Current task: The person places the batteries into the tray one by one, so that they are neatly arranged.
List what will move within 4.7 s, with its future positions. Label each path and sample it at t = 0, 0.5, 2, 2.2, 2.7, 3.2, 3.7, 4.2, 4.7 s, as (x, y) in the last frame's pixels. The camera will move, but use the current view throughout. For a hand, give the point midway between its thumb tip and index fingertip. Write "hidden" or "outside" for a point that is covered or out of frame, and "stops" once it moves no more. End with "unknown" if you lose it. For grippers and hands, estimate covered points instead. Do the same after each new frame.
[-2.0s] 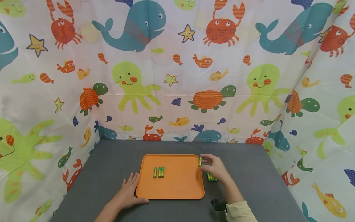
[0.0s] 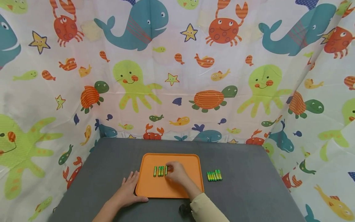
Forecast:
right hand: (167, 169) (165, 170) (189, 160) (197, 159) (213, 165) (221, 174) (221, 176) (223, 175) (220, 170)

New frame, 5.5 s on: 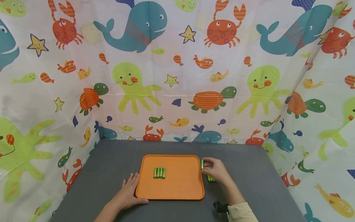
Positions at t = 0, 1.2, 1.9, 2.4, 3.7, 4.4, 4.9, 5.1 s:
green and yellow battery: (202, 164) (181, 163) (170, 169) (166, 173) stops
right hand: (203, 164) (182, 163) (170, 168) (167, 172) (175, 165) (189, 162) (207, 166) (211, 170)

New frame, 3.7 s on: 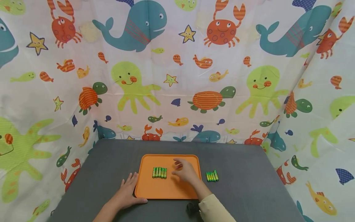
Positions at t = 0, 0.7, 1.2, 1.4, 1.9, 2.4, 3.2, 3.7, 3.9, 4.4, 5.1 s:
green and yellow battery: (216, 176) (216, 176) (216, 176) (216, 176) (216, 176) (217, 176) (215, 167) (206, 163) (201, 163) (189, 164) (175, 167)
right hand: (174, 165) (188, 161) (206, 165) (210, 169) (215, 175) (218, 175) (215, 166) (205, 163) (201, 163) (189, 163) (176, 166)

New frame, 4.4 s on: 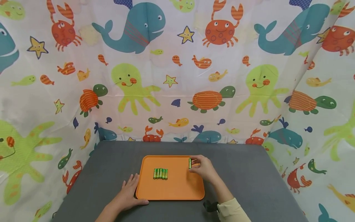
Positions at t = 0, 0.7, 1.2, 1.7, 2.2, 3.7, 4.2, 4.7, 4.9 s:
green and yellow battery: (190, 163) (176, 167) (171, 169) (170, 173) stops
right hand: (190, 163) (177, 166) (172, 169) (169, 172) (169, 172) (192, 163) (207, 168) (215, 176) (215, 176)

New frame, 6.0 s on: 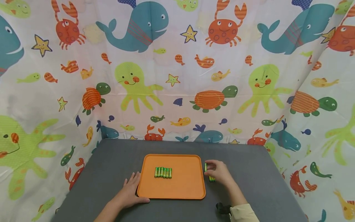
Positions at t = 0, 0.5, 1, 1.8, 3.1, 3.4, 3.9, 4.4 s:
green and yellow battery: (206, 167) (191, 166) (179, 168) (173, 173) stops
right hand: (206, 167) (191, 165) (180, 167) (174, 172) (205, 165) (211, 171) (214, 177) (215, 176)

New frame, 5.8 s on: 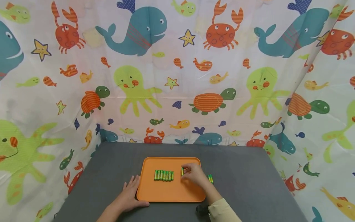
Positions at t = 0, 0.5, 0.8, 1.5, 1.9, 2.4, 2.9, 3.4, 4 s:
green and yellow battery: (183, 172) (175, 174) stops
green and yellow battery: (211, 179) (211, 179) (211, 179) (211, 179) (211, 179) (211, 179) (213, 179) (210, 173) (188, 171)
right hand: (183, 171) (175, 173) (174, 174) (188, 167) (204, 170) (213, 180) (214, 179) (210, 172) (188, 170)

